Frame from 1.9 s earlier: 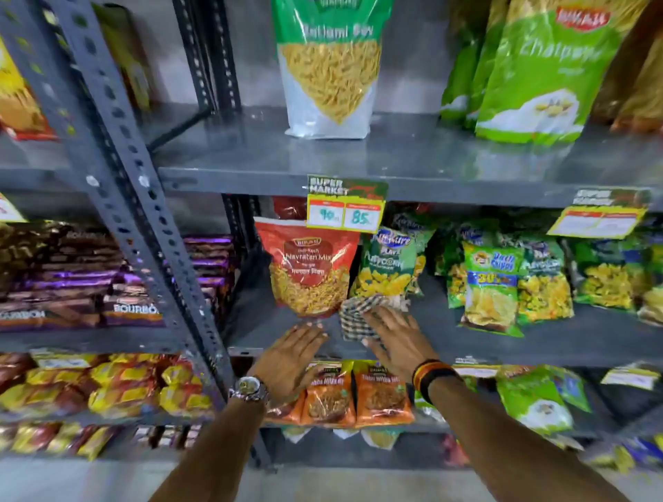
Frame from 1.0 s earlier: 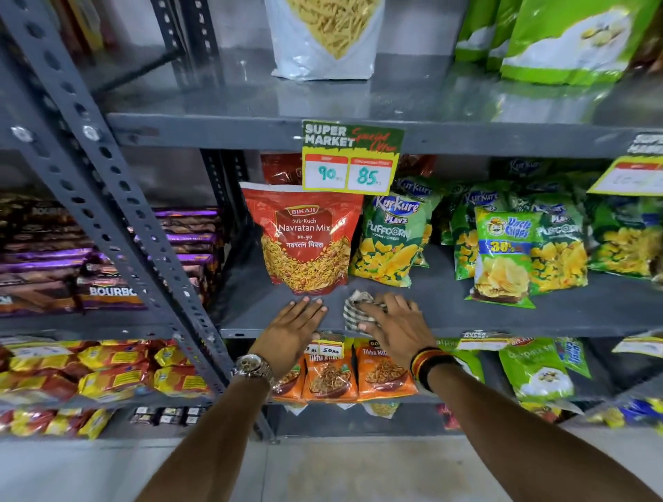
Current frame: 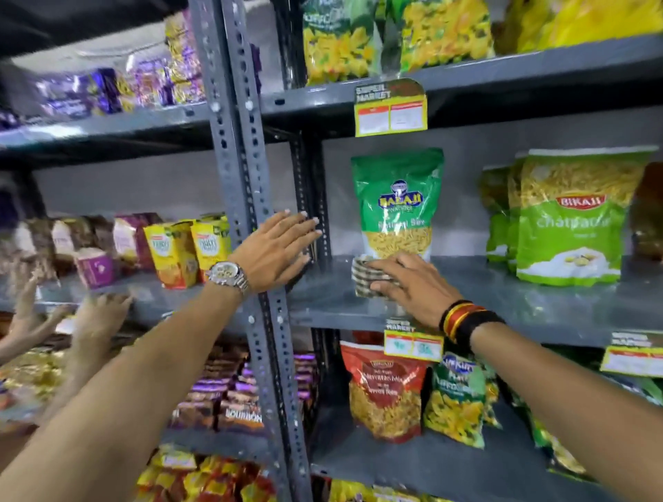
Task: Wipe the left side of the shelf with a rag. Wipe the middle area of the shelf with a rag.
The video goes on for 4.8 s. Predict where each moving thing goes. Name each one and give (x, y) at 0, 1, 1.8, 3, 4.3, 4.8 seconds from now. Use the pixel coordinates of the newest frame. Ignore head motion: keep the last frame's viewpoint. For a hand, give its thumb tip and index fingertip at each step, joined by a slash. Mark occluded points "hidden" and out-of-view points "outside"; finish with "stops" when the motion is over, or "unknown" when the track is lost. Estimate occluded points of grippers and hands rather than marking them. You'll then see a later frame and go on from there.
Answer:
checkered cloth rag: (372, 277) (332, 254) (312, 271) (312, 286) (396, 300) (422, 313)
left hand: (307, 255)/(315, 229) (287, 234)/(302, 210) (287, 233)/(301, 210) (286, 233)/(301, 212) (359, 318)/(362, 300) (360, 318)/(366, 297)
right hand: (376, 283)/(370, 263) (326, 253)/(330, 251) (308, 271)/(307, 268) (312, 289)/(309, 281) (399, 301)/(395, 294) (428, 309)/(421, 303)

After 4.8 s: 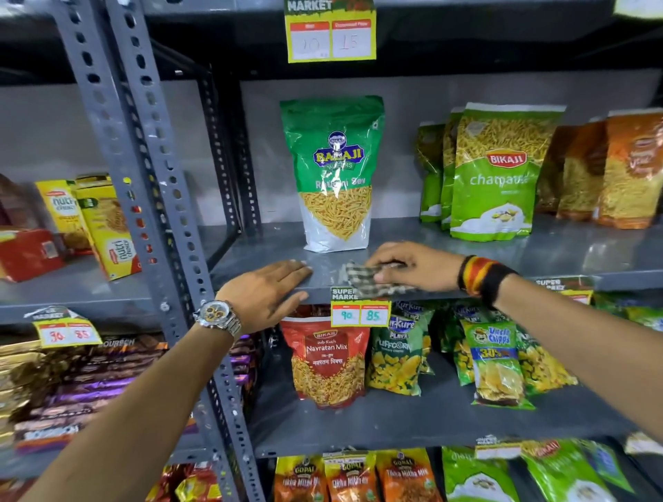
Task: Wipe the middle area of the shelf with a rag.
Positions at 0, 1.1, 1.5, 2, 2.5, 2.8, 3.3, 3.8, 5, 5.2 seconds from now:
checkered cloth rag: (371, 279) (409, 280) (428, 282) (385, 210) (376, 226) (416, 247) (435, 245) (433, 249) (357, 256) (379, 280)
left hand: (303, 291)/(307, 267) (305, 291)/(306, 268) (365, 289)/(361, 264) (369, 288)/(371, 261) (367, 289)/(369, 261) (368, 289)/(370, 262) (370, 288)/(368, 261) (372, 288)/(369, 261) (315, 292)/(304, 266) (318, 293)/(306, 266)
right hand: (377, 275)/(369, 268) (414, 274)/(402, 269) (438, 275)/(423, 272) (389, 210)/(382, 206) (374, 228)/(372, 223) (413, 245)/(402, 236) (439, 246)/(428, 237) (437, 250)/(427, 242) (359, 255)/(350, 246) (381, 278)/(369, 271)

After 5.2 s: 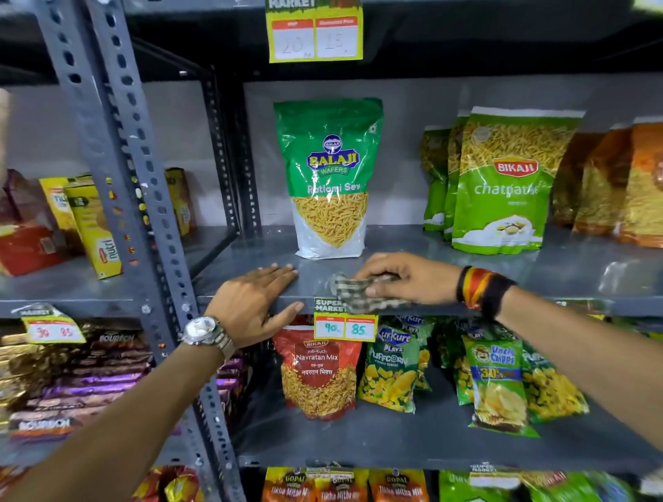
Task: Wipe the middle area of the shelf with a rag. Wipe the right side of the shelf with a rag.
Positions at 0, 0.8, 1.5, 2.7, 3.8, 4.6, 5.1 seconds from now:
checkered cloth rag: (366, 293) (477, 255) (565, 293) (620, 288) outside (505, 218) (551, 236)
left hand: (300, 303)/(294, 274) (451, 300)/(428, 269) (450, 301)/(428, 271) (556, 305)/(528, 272) (598, 300)/(560, 268) (611, 301)/(595, 270) (613, 300)/(596, 270)
right hand: (368, 291)/(357, 283) (484, 256)/(471, 247) (574, 290)/(550, 279) (633, 287)/(607, 279) outside/(656, 219) (516, 217)/(507, 216) (551, 238)/(536, 230)

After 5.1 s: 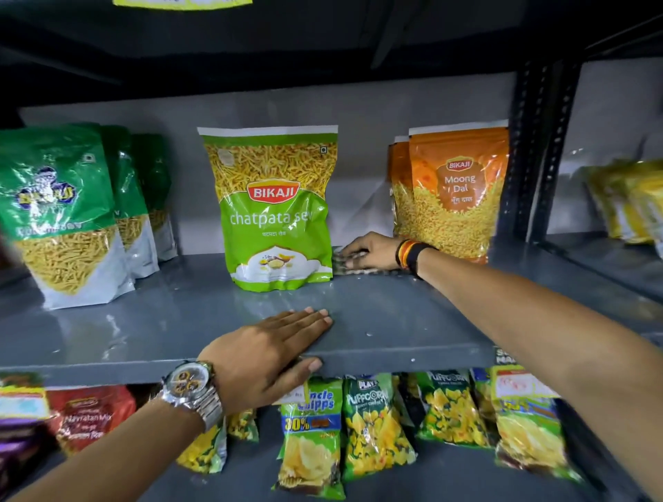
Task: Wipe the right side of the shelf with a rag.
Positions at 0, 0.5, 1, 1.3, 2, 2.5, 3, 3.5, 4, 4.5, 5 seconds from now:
checkered cloth rag: (353, 263) (370, 274) (347, 323) (320, 281) (313, 305) (323, 338) (447, 264) (458, 348) (498, 339) (509, 309) (539, 253)
left hand: (315, 357)/(325, 314) (314, 359)/(326, 314) (245, 369)/(261, 313) (248, 365)/(261, 312) (246, 366)/(261, 312) (246, 368)/(261, 314) (375, 356)/(365, 308) (375, 359)/(370, 309) (375, 358)/(369, 307) (454, 355)/(430, 299) (504, 354)/(478, 304)
right hand: (346, 267)/(343, 256) (374, 280)/(368, 268) (352, 324)/(345, 313) (312, 280)/(312, 268) (314, 307)/(314, 296) (326, 337)/(320, 323) (446, 261)/(437, 251) (466, 340)/(446, 333) (513, 333)/(490, 323) (518, 311)/(499, 299) (544, 250)/(532, 241)

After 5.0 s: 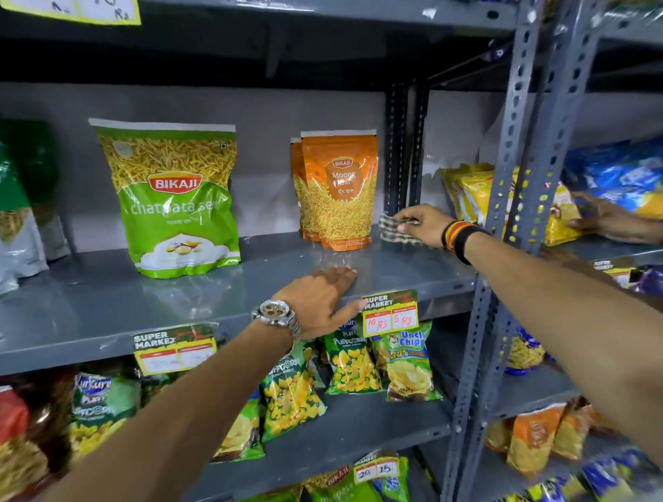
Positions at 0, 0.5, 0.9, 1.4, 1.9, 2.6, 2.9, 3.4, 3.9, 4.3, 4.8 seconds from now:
checkered cloth rag: (397, 230) (399, 222) (374, 225) (387, 235) (414, 240) (381, 233) (380, 234) (389, 240) (378, 242) (373, 238) (379, 243)
left hand: (365, 299)/(353, 269) (362, 298)/(353, 266) (363, 297)/(355, 266) (363, 298)/(357, 264) (362, 298)/(355, 265) (349, 298)/(341, 267) stops
right hand: (399, 227)/(393, 221) (398, 218)/(396, 214) (375, 226)/(372, 221) (387, 239)/(382, 229) (418, 240)/(411, 240) (384, 232)/(379, 225) (381, 234)/(378, 227) (388, 239)/(382, 233) (376, 241)/(369, 232) (375, 239)/(370, 232) (380, 243)/(373, 235)

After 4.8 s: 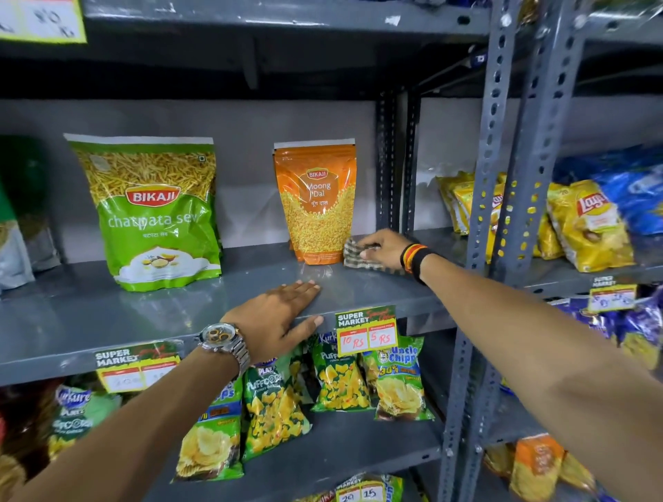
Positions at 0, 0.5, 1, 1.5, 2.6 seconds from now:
checkered cloth rag: (364, 256) (401, 266) (390, 269) (366, 303) (336, 439)
left hand: (318, 316)/(319, 282) (318, 316)/(317, 283) (317, 317)/(316, 284) (313, 321)/(309, 293) (295, 489)/(293, 453)
right hand: (364, 256)/(358, 248) (397, 261)/(390, 254) (396, 268)/(391, 261) (372, 303)/(366, 292) (330, 452)/(322, 425)

